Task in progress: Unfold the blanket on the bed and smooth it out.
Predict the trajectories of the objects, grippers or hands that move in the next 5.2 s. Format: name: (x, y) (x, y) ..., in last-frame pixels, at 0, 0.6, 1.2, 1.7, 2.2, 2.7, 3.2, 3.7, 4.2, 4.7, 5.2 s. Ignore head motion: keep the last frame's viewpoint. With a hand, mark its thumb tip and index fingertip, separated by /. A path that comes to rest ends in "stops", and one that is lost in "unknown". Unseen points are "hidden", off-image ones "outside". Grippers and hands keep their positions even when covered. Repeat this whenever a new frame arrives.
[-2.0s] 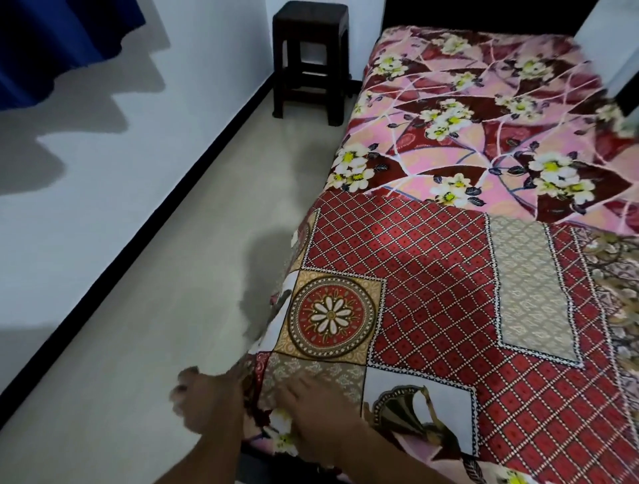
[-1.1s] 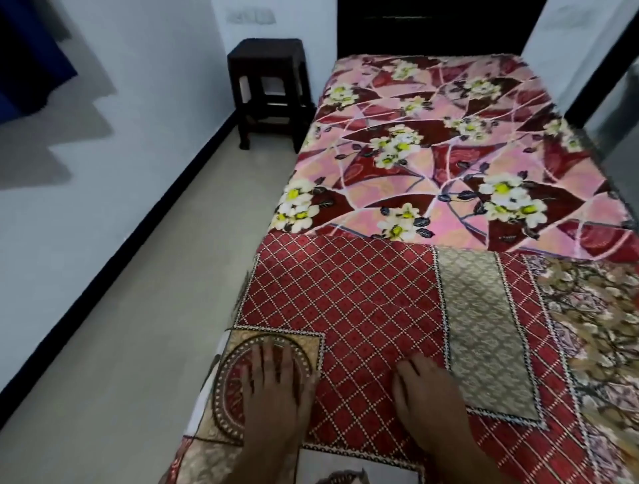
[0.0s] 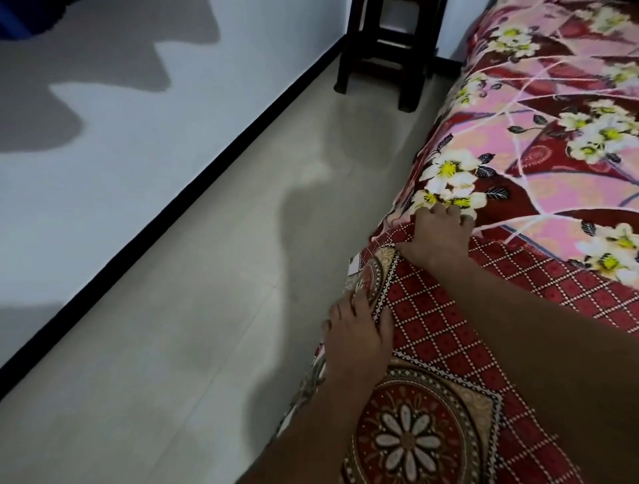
red patterned blanket: (479, 369) outside hidden hidden hidden hidden hidden hidden hidden hidden hidden
left hand: (386, 308)/(363, 290) (381, 257)/(344, 202) (600, 271)/(602, 273) unknown
right hand: (401, 243)/(423, 218) (488, 345)/(480, 331) outside unknown

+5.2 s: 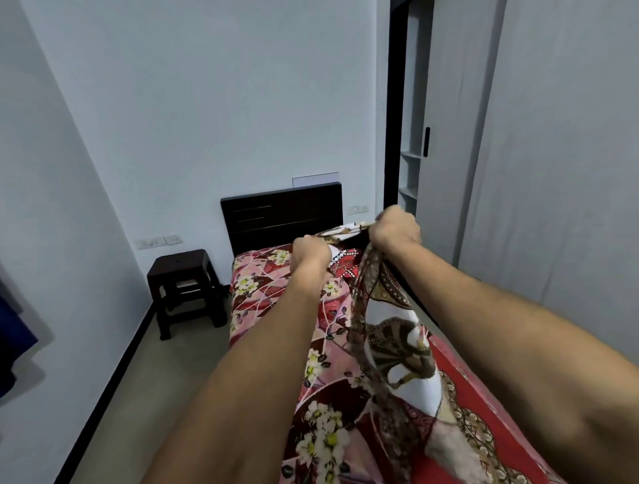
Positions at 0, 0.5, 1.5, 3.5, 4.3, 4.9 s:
red patterned blanket: (404, 369) (399, 362) (374, 350) (332, 176) (347, 298) (341, 277)
left hand: (313, 243)/(314, 244) (324, 250)/(322, 238) (283, 287)/(283, 285) (236, 101)/(240, 82) (263, 292)/(250, 281) unknown
right hand: (384, 229)/(379, 221) (435, 230)/(429, 222) (442, 276)/(436, 277) (416, 85)/(426, 71) (424, 275)/(424, 266) unknown

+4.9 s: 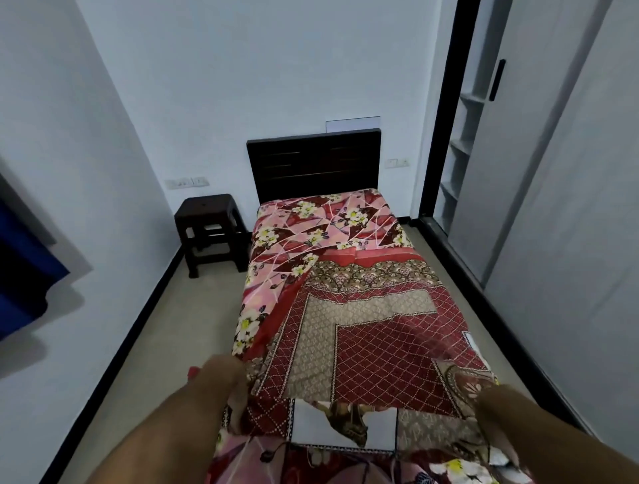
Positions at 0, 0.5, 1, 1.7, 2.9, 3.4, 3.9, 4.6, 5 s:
red patterned blanket: (348, 255) (347, 234) (337, 130) (339, 319) (355, 384) (353, 398) (352, 413) (367, 414) (368, 412)

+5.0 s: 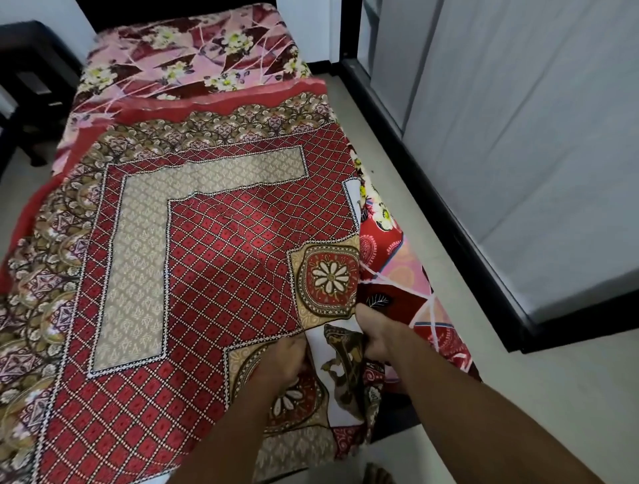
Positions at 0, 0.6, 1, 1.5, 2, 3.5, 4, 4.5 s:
red patterned blanket: (190, 269) (209, 270) (218, 269) (251, 267) (245, 260) (242, 223) (264, 214) (266, 203)
left hand: (299, 347)/(304, 355) (307, 343)/(304, 353) (373, 346)/(355, 351) (436, 362)/(418, 359) (432, 383)/(426, 362) unknown
right hand: (329, 312)/(321, 326) (418, 323)/(407, 321) (445, 368)/(431, 355) (433, 327)/(435, 337) (462, 328)/(470, 336) (400, 229)/(400, 229) (365, 179)/(372, 188) (371, 152)/(372, 170)

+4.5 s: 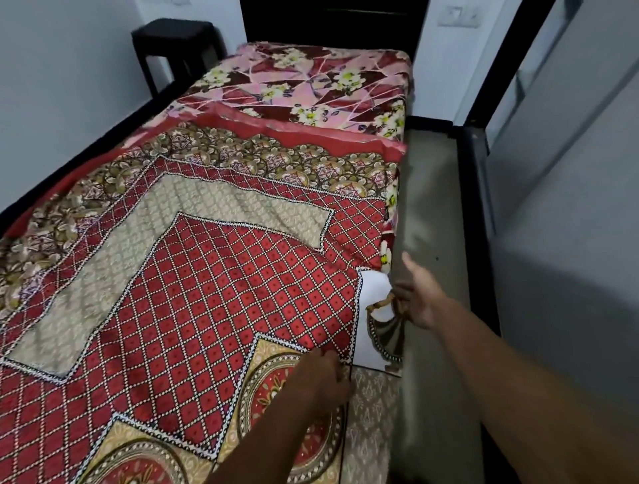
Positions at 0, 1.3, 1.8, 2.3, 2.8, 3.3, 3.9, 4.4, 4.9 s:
red patterned blanket: (195, 279) (213, 250) (225, 234) (229, 230) (228, 235) (214, 245) (219, 270) stops
left hand: (353, 382)/(337, 371) (359, 281)/(323, 255) (333, 260)/(322, 262) (366, 190)/(346, 196) (397, 201)/(375, 186) (399, 211)/(395, 206) (389, 186)/(383, 174) (383, 199)/(370, 182) (335, 144)/(313, 129)
right hand: (394, 261)/(386, 282) (395, 181)/(383, 208) (407, 140)/(400, 139) (409, 133)/(398, 144) (407, 152)/(408, 148) (404, 163)/(414, 162) (353, 132)/(357, 122) (341, 132)/(338, 122) (344, 114)/(340, 115)

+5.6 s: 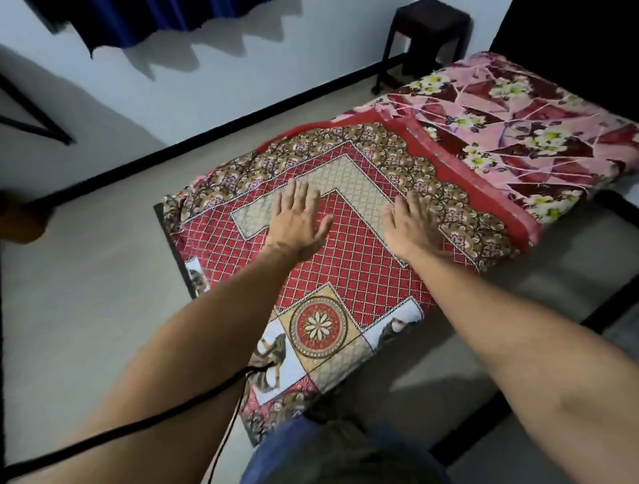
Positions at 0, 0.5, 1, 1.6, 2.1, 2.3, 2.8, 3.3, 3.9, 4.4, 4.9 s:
red patterned blanket: (334, 245) (334, 245) (334, 245) (334, 245) (263, 262) (271, 261) (277, 257) (278, 258) (272, 246) (272, 235) (232, 186)
left hand: (332, 213)/(313, 186) (252, 244)/(228, 217) (120, 260)/(111, 229) (170, 333)/(192, 325) (216, 387)/(229, 383) (231, 394)/(236, 389) (244, 378)/(245, 371) (205, 298)/(206, 307) (185, 240)/(210, 261) (170, 191)/(167, 210) (163, 181)/(169, 186)
right hand: (386, 205)/(400, 193) (282, 232)/(297, 209) (148, 252)/(179, 226) (206, 355)/(210, 346) (234, 418)/(243, 411) (244, 419)/(248, 421) (254, 421)/(262, 419) (228, 351)/(227, 345) (241, 347)/(250, 324) (191, 251)/(187, 247) (182, 172)/(182, 173)

